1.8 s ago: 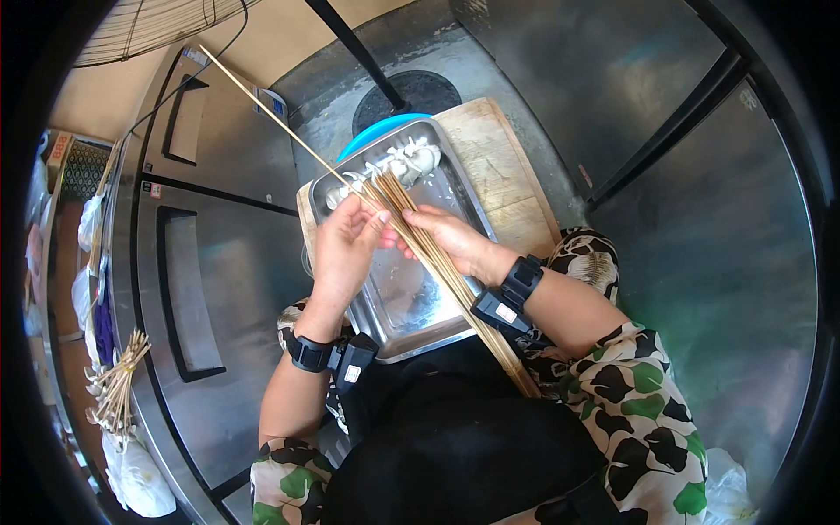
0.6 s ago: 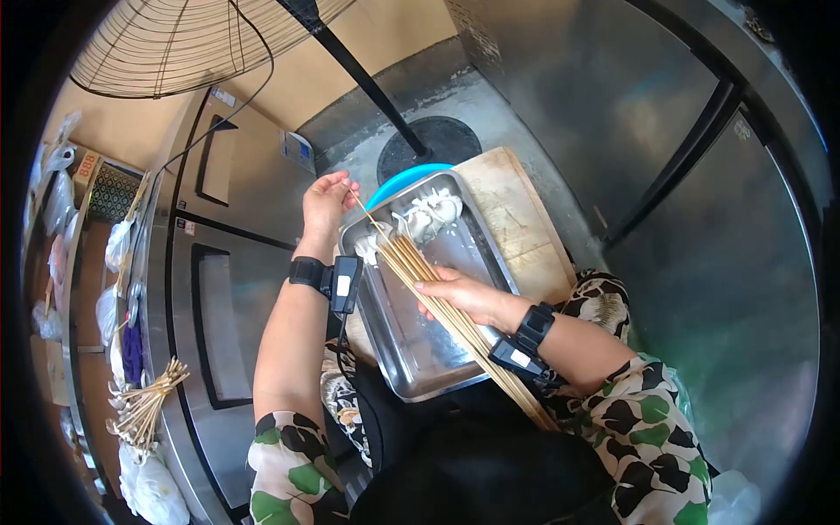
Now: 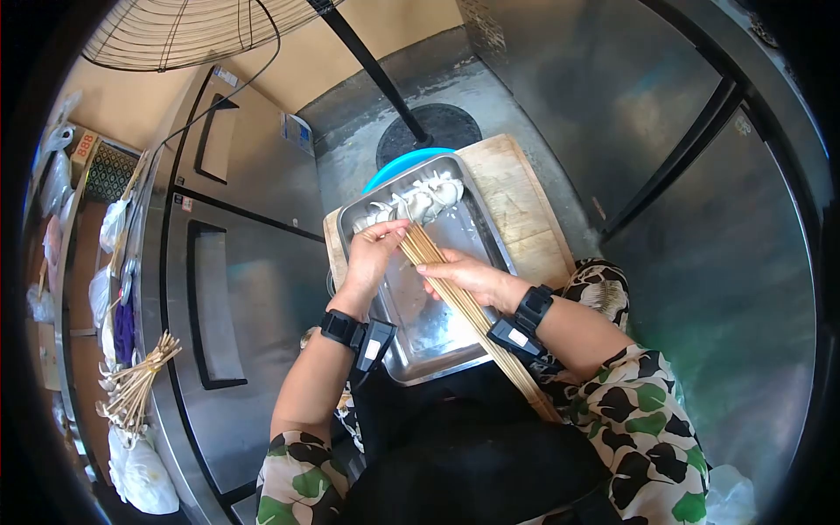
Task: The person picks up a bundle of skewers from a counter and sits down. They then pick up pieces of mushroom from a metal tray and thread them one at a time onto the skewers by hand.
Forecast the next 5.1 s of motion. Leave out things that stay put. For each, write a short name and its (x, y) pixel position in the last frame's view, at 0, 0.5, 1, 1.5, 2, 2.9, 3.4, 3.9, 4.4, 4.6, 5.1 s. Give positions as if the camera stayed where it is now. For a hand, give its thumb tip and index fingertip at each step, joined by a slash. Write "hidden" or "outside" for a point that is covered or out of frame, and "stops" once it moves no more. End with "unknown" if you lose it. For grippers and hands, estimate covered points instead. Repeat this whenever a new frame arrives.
bundle of bamboo skewers: (470, 312) (472, 314) (475, 299) (478, 296) (468, 306) (472, 307) (479, 307) (482, 313) (485, 308) (468, 315) (486, 305)
oyster mushroom piece: (408, 259) (408, 259) (408, 259) (403, 250) (373, 237) (380, 243) (399, 252) (410, 263) (417, 276) (419, 277) (425, 280)
left hand: (403, 227)/(407, 221) (398, 243)/(402, 245) (407, 255)/(404, 249) (417, 252)/(409, 246) (365, 233)/(369, 224) (377, 241)/(376, 233) (394, 249)/(393, 241) (406, 257)/(406, 253) (421, 264)/(419, 261) (429, 269)/(430, 263) (468, 304)/(473, 301)
right hand: (420, 267)/(421, 268) (423, 278)/(423, 275) (427, 260)/(431, 256) (427, 261)/(431, 255) (417, 280)/(420, 271) (419, 288)/(426, 274) (422, 287)/(426, 271) (425, 288)/(422, 270) (434, 273)/(431, 263) (427, 282)/(423, 286) (437, 248)/(434, 255)

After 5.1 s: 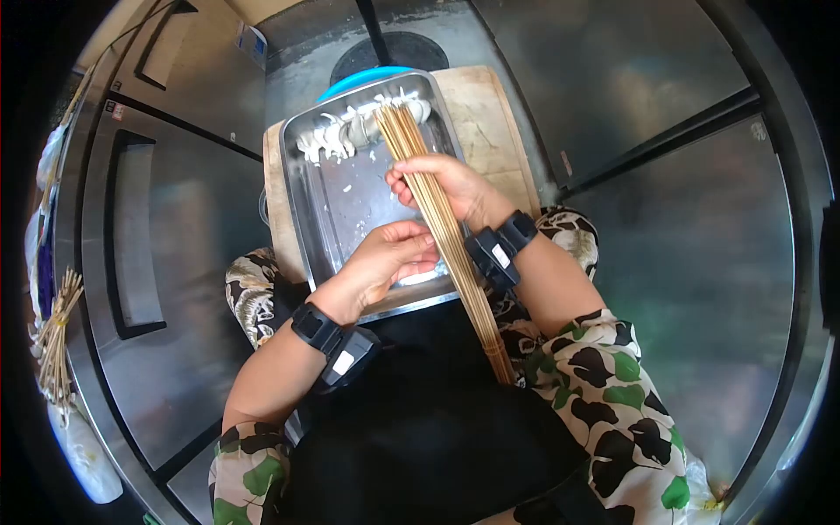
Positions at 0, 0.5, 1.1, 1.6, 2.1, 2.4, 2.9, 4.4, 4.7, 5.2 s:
bundle of bamboo skewers: (450, 239) (459, 234) (462, 222) (448, 230) (441, 223) (444, 227) (443, 234) stops
oyster mushroom piece: (388, 196) (392, 195) (400, 177) hidden hidden hidden hidden hidden hidden hidden
oyster mushroom piece: hidden hidden (302, 143) (302, 143) (307, 141) (295, 132) (344, 130) (350, 137) (357, 141) (366, 161)
left hand: (429, 235)/(433, 233) (437, 261)/(437, 257) (443, 249)/(442, 247) (324, 162)/(327, 161) (306, 133)/(296, 132) (294, 131)/(286, 134) (327, 124)/(327, 117) (349, 131)/(349, 131) (358, 141)/(354, 138) (366, 159)/(360, 160)
right hand: (400, 165)/(395, 173) (415, 156)/(408, 168) (420, 158)/(418, 160) (406, 176)/(403, 174) (399, 175)/(396, 173) (399, 180)/(396, 178) (392, 193)/(390, 189) (391, 190)/(392, 185) (393, 189)/(394, 185) (395, 201)/(395, 192)

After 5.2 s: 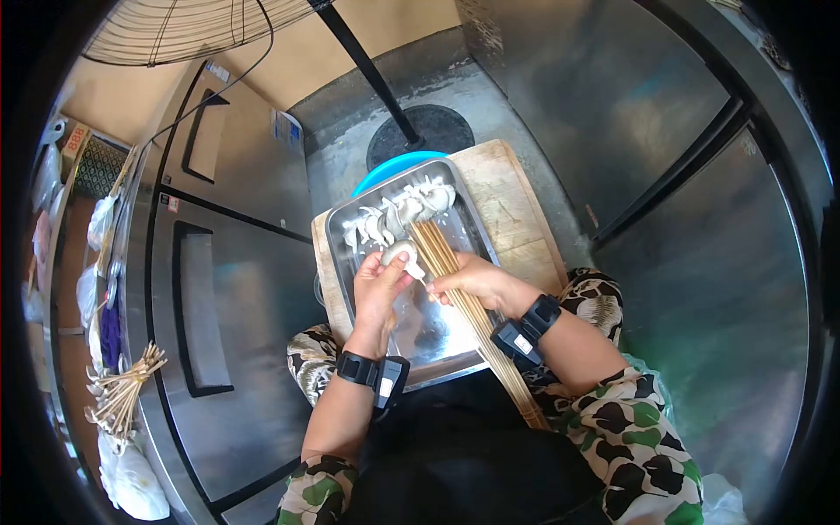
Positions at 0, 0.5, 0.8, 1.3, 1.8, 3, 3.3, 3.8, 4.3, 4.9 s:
oyster mushroom piece: (403, 256) (426, 273) (424, 270) hidden hidden hidden hidden hidden hidden hidden
oyster mushroom piece: (350, 235) (350, 235) (350, 235) (350, 235) (350, 235) (351, 235) (364, 248) (377, 237) (373, 238) (386, 250)
left hand: (402, 255)/(398, 256) (427, 269)/(425, 271) (437, 267)/(430, 268) (411, 254)/(416, 259) (412, 259)/(415, 268) (358, 248)/(349, 239) (361, 245)/(361, 244) (364, 231)/(368, 222) (363, 233)/(366, 225) (378, 243)/(378, 238)
right hand: (430, 290)/(430, 282) (447, 290)/(444, 272) (435, 277)/(432, 281) (430, 286)/(429, 288) (428, 288)/(430, 285) stops

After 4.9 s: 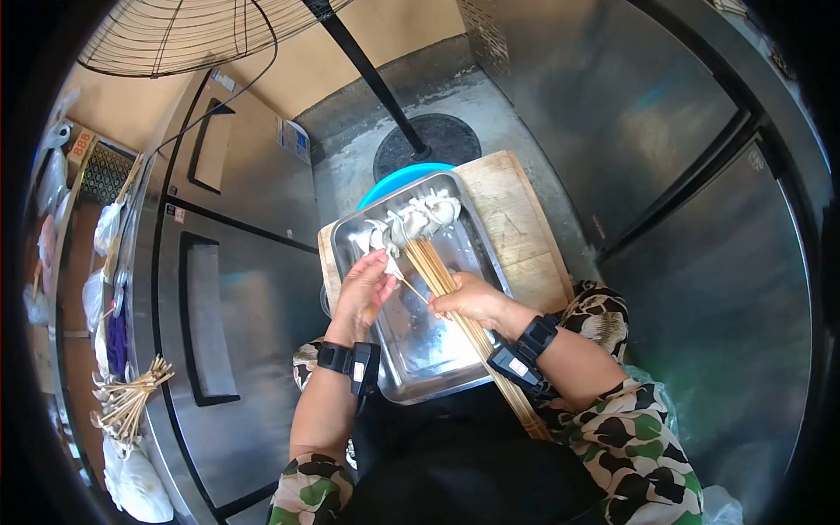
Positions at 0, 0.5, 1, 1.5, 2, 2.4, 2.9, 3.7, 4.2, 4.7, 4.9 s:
oyster mushroom piece: (391, 265) (412, 288) (415, 288) (409, 308) (412, 303) (416, 290) (425, 296) hidden hidden hidden hidden
oyster mushroom piece: hidden (362, 244) (362, 244) (362, 244) (362, 244) (361, 239) (350, 249) (393, 260) stops
left hand: (382, 258)/(383, 252) (405, 275)/(406, 271) (417, 282)/(414, 283) (423, 281)/(423, 285) (413, 276)/(413, 277) (358, 242)/(352, 236) (350, 248)/(345, 240) (384, 262)/(388, 253) stops

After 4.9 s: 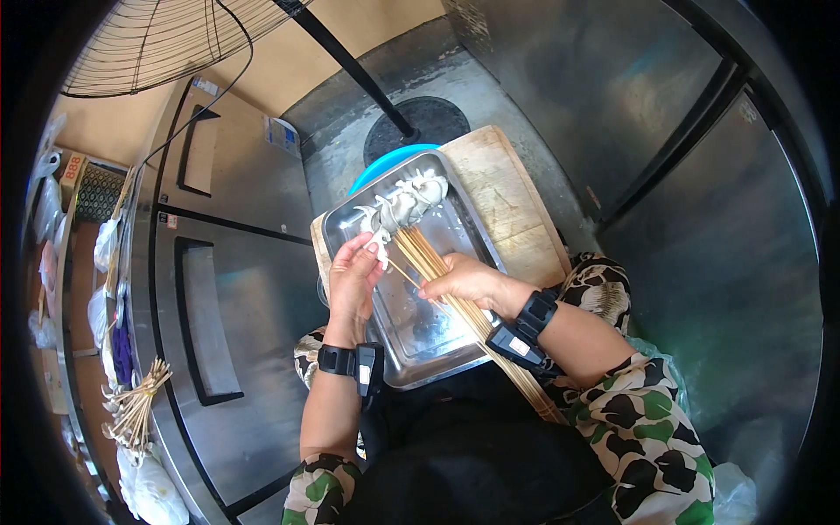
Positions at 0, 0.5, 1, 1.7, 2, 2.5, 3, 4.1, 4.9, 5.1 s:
oyster mushroom piece: (381, 248) (396, 264) (423, 277) (417, 277) (419, 274) (418, 273) hidden hidden hidden hidden
oyster mushroom piece: hidden (368, 228) (368, 228) (368, 228) (368, 228) (364, 233) (375, 241) (373, 243) (384, 254) (383, 254)
left hand: (372, 245)/(371, 236) (390, 257)/(389, 253) (416, 267)/(414, 264) (415, 268)/(408, 262) (378, 242)/(372, 236) (358, 236)/(355, 231) (359, 247)/(363, 229) (361, 244)/(362, 236) (375, 249)/(375, 242) (374, 248)/(374, 243)

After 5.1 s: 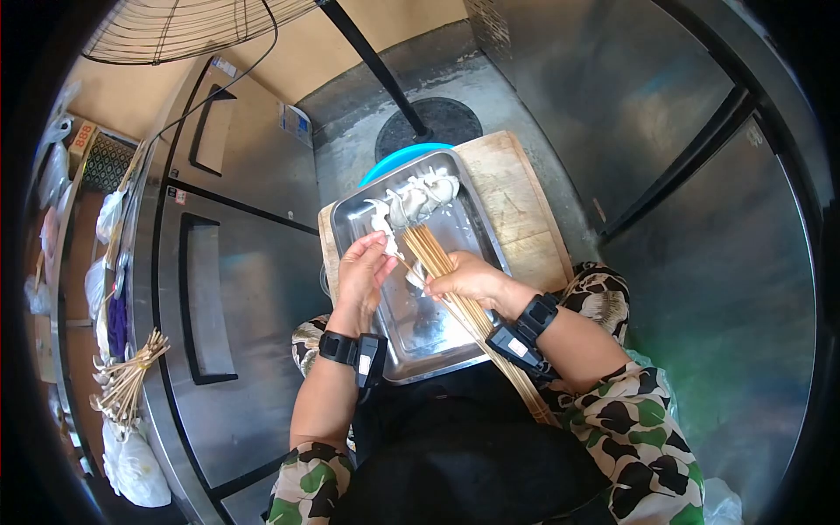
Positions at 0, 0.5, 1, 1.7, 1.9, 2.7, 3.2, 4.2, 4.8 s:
oyster mushroom piece: (391, 247) (405, 264) (422, 275) (410, 275) (409, 272) (409, 284) (409, 286) (409, 283) (413, 279)
oyster mushroom piece: hidden (380, 221) (380, 221) (380, 221) (375, 217) (381, 250) (388, 244) (399, 253) (405, 263)
left hand: (383, 240)/(383, 235) (398, 255)/(399, 250) (414, 267)/(415, 263) (380, 226)/(369, 221) (392, 224)/(365, 221) (370, 246)/(374, 236) (373, 240)/(374, 238) (391, 248)/(386, 242) (394, 251)/(392, 249)

